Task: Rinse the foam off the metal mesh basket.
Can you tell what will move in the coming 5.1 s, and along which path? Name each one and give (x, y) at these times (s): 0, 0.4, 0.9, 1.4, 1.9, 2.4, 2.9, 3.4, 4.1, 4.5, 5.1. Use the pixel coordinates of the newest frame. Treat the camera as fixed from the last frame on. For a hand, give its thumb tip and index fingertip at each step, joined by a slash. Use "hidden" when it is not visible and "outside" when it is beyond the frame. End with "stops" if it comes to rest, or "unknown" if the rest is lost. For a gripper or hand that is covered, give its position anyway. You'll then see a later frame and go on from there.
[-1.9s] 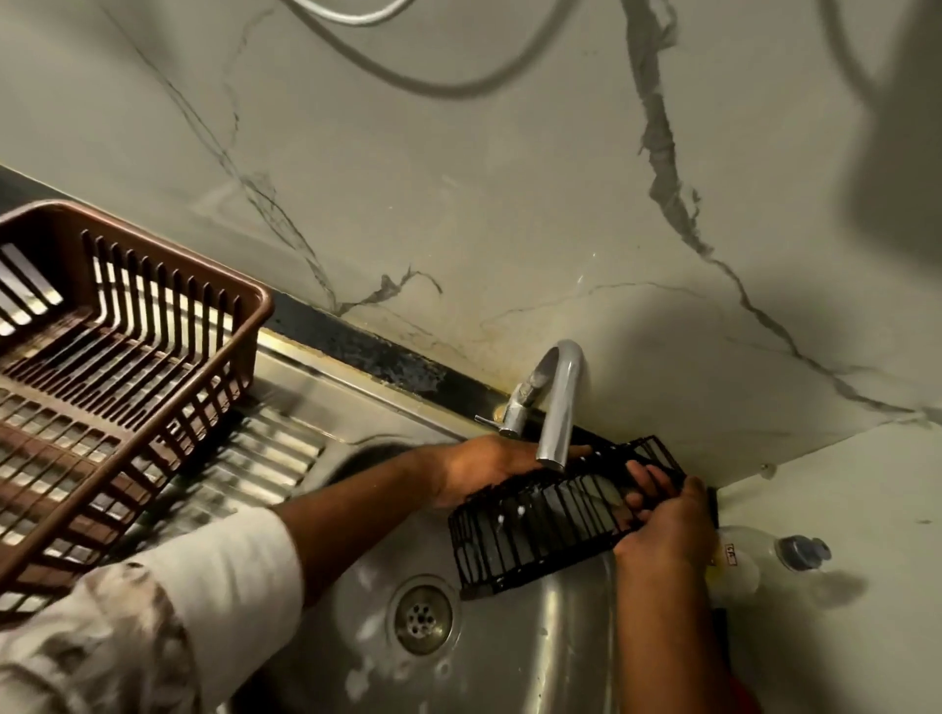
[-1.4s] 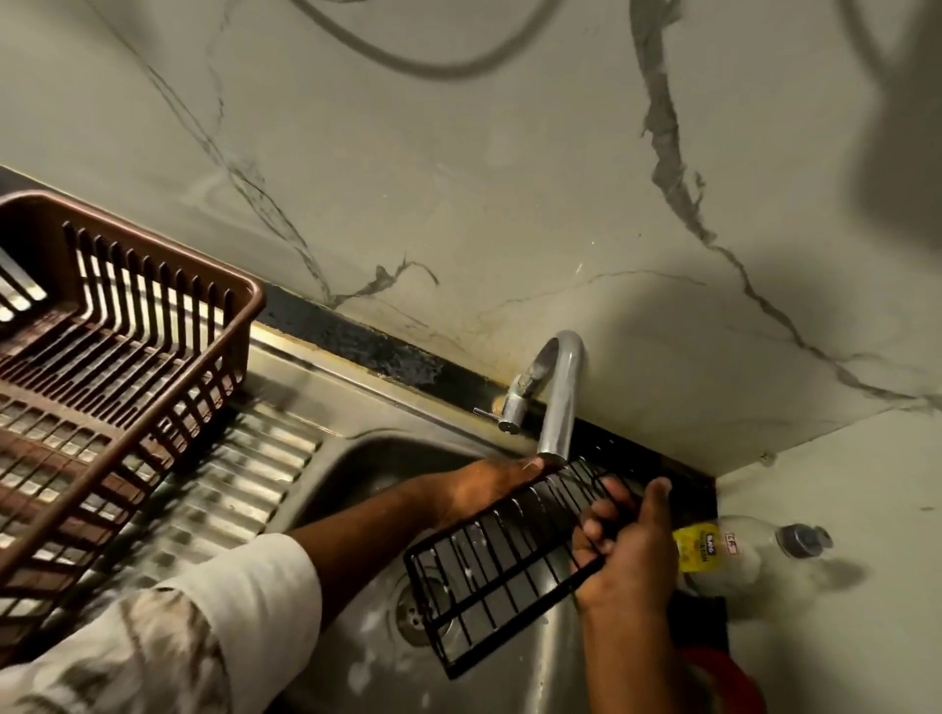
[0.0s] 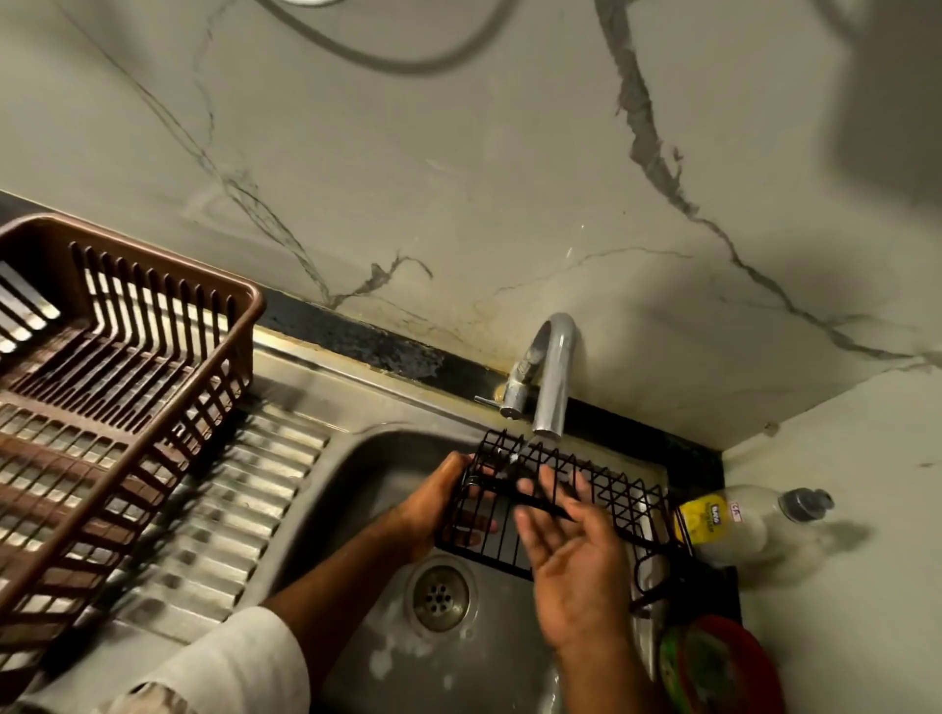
black wire mesh basket: (559, 515) (588, 526) (612, 519) (620, 500) (608, 489) (577, 471) (537, 462) (504, 471) (476, 506) (494, 500) (505, 491)
left hand: (461, 451)/(497, 474) (489, 440)/(524, 478) (545, 449)/(549, 432) (562, 424)/(575, 418) (526, 420)/(531, 432) (507, 392)/(512, 418) (467, 382)/(474, 409) (438, 393)/(449, 418) (417, 439)/(430, 459) (447, 416)/(458, 439) (447, 404)/(458, 427)
right hand: (563, 499)/(568, 473) (548, 496)/(538, 454) (561, 501)/(557, 448) (567, 464)/(567, 432) (513, 469)/(531, 428) (532, 436)/(511, 429) (500, 442)/(490, 470) (576, 453)/(552, 478) (526, 408)/(518, 405) (529, 397)/(524, 400) (475, 522)/(489, 464)

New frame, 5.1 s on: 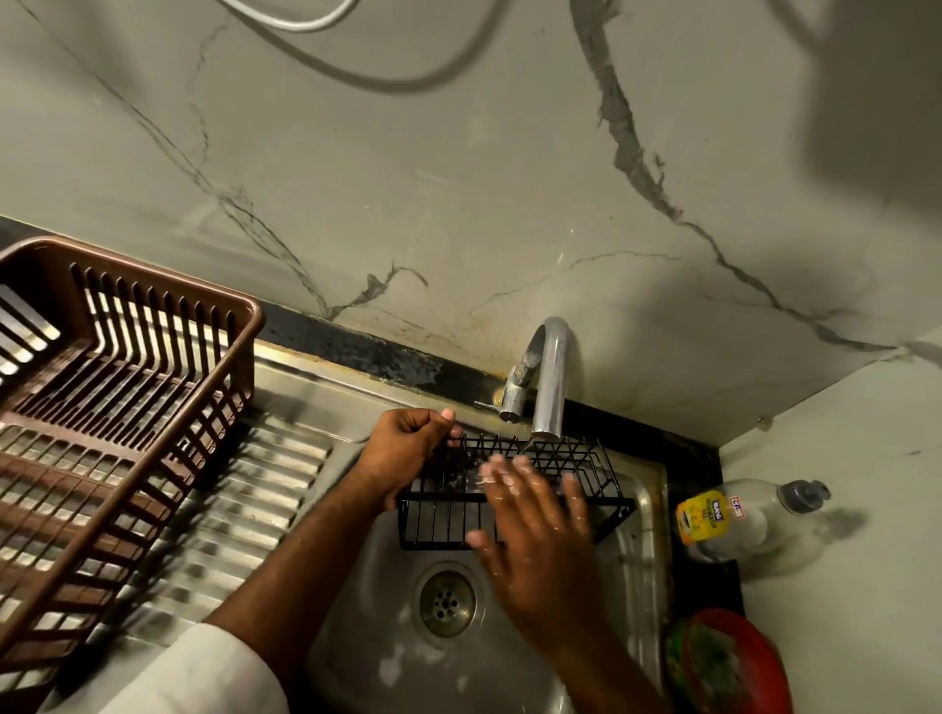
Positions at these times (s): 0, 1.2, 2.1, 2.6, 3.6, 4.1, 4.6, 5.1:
black wire mesh basket: (508, 493) (526, 538) (524, 525) (506, 551) (534, 524) (545, 507) (561, 511) (520, 563)
left hand: (448, 410)/(459, 433) (597, 443)/(582, 463) (614, 439)/(578, 427) (525, 438)/(540, 468) (522, 456)/(524, 465) (516, 485)/(513, 500) (509, 495)/(516, 507) (467, 403)/(506, 445)
right hand: (479, 525)/(491, 467) (570, 532)/(588, 487) (577, 517)/(583, 500) (559, 552)/(567, 521) (593, 474)/(580, 476) (608, 464)/(598, 470) (617, 473)/(605, 478) (584, 472)/(570, 508)

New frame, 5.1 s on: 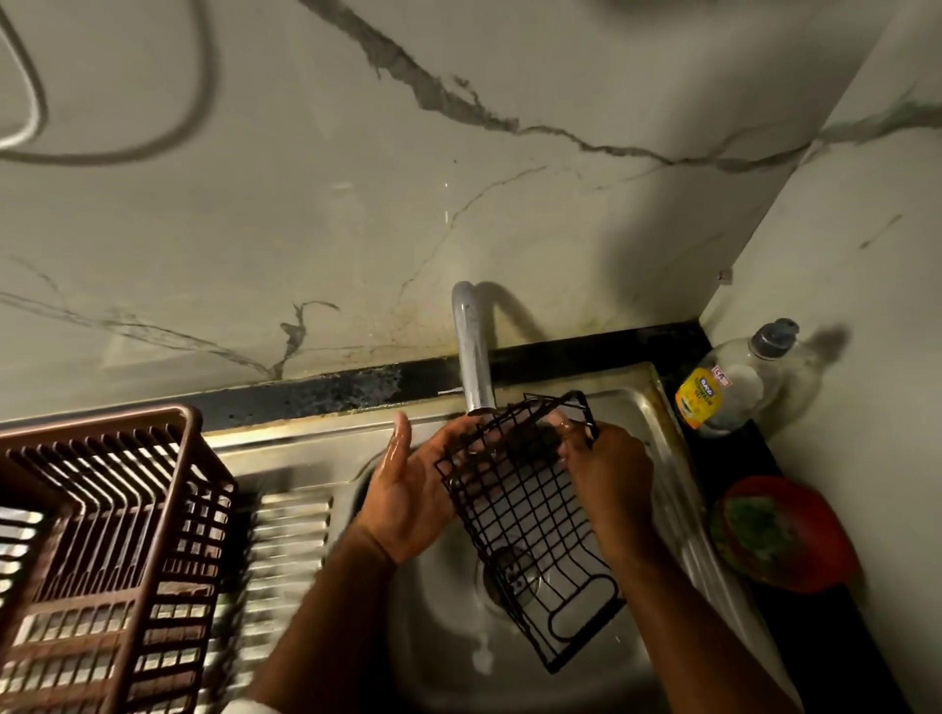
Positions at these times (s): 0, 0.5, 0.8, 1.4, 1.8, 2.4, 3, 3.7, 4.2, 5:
black wire mesh basket: (533, 527) (533, 538) (563, 542) (538, 530) (522, 533) (523, 524) (495, 510) (500, 526) (497, 526) (491, 519)
left hand: (412, 407)/(478, 422) (447, 487)/(468, 476) (475, 483)/(494, 473) (458, 473)/(475, 467) (459, 473)/(476, 459) (459, 458)/(480, 457) (435, 449)/(452, 432) (433, 462)/(456, 448) (431, 462)/(457, 455) (432, 473)/(446, 463)
right hand: (559, 413)/(564, 452) (504, 501)/(515, 446) (473, 507)/(495, 458) (498, 469)/(508, 420) (493, 444)/(469, 428) (485, 442)/(455, 442) (488, 464)/(461, 455) (491, 446)/(462, 430) (486, 457)/(458, 444) (479, 469)/(456, 466)

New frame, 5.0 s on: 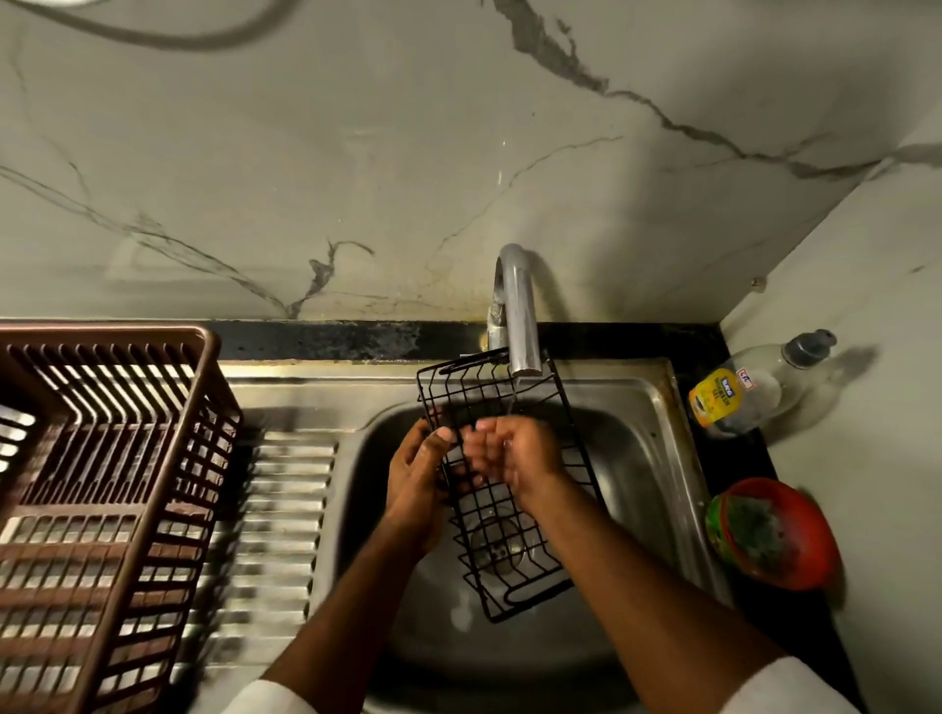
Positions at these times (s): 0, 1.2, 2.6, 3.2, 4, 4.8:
black wire mesh basket: (503, 483) (556, 498) (514, 488) (512, 481) (542, 525) (541, 511)
left hand: (454, 430)/(462, 424) (556, 488)/(544, 420) (536, 433)/(535, 388) (545, 378)/(528, 373) (532, 405)/(546, 439) (547, 377)/(556, 424)
right hand: (493, 434)/(470, 429) (562, 444)/(508, 433) (539, 438)/(512, 428) (530, 452)/(508, 458) (548, 417)/(539, 467) (547, 393)/(535, 433)

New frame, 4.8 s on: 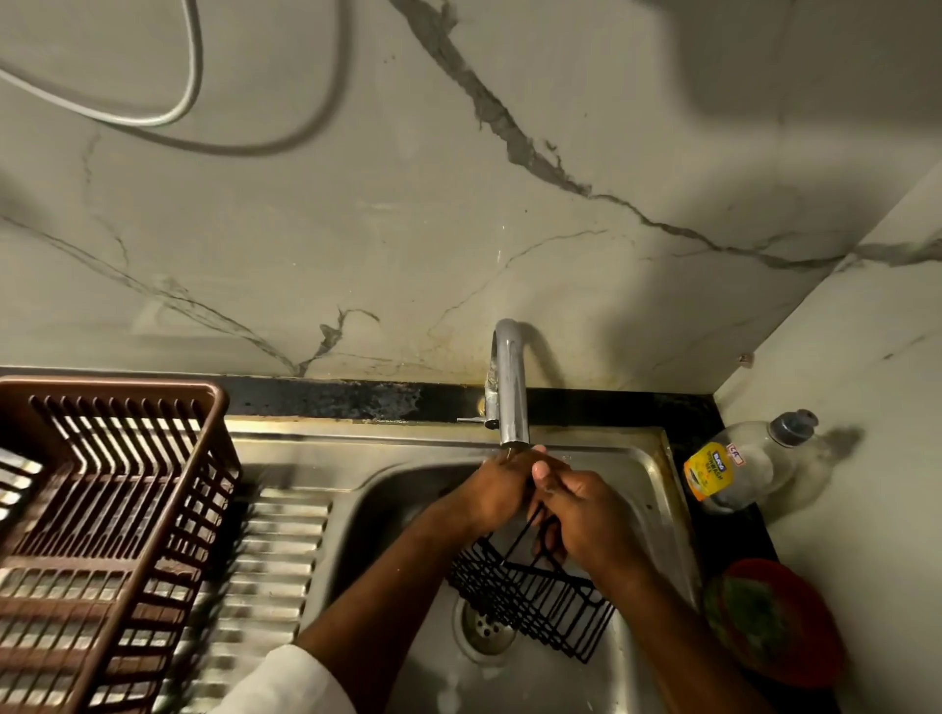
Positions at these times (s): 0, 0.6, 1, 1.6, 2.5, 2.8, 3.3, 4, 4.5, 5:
black wire mesh basket: (530, 586) (534, 581) (542, 561) (551, 556) (523, 527) (530, 513) (511, 549) (510, 518) (525, 530) (518, 526)
left hand: (539, 445)/(548, 493) (495, 460)/(508, 447) (515, 459)/(502, 478) (515, 462)/(517, 486) (509, 446)/(501, 476) (503, 449)/(510, 482) (524, 458)/(536, 478) (492, 459)/(491, 473) (478, 441)/(487, 474) (468, 439)/(466, 476)
right hand: (537, 463)/(525, 503) (581, 463)/(568, 523) (616, 502)/(620, 540) (607, 507)/(599, 532) (560, 445)/(553, 479) (550, 458)/(543, 475) (526, 459)/(523, 477) (531, 457)/(535, 466) (575, 477)/(573, 502) (575, 439)/(578, 463)

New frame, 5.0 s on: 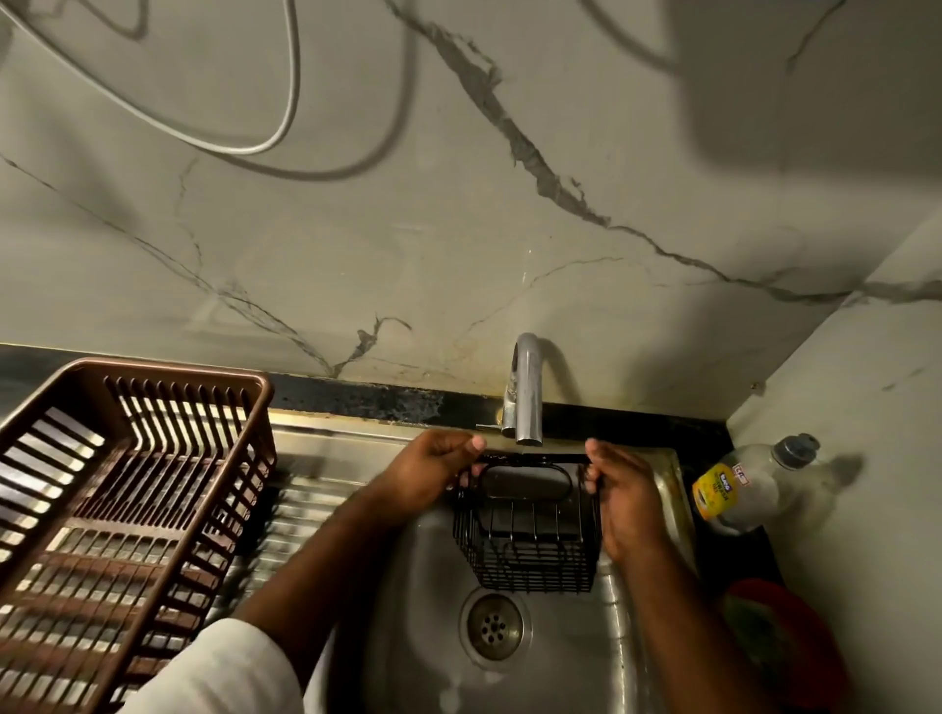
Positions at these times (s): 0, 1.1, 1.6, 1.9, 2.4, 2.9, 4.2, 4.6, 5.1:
black wire mesh basket: (527, 523) (527, 581) (518, 581) (500, 572) (515, 581) (519, 576) (528, 521) hidden hidden
left hand: (486, 439)/(482, 473) (477, 520)/(490, 559) (465, 537)/(483, 553) (446, 528)/(472, 538) (467, 521)/(485, 524) (479, 521)/(491, 510) (473, 501)/(475, 465) unknown
right hand: (585, 447)/(586, 468) (553, 614)/(540, 615) (532, 674)/(534, 692) (508, 618)/(499, 609) (492, 529)/(466, 524) (497, 553)/(473, 548) (450, 618)/(440, 633) (490, 478)/(481, 484) unknown

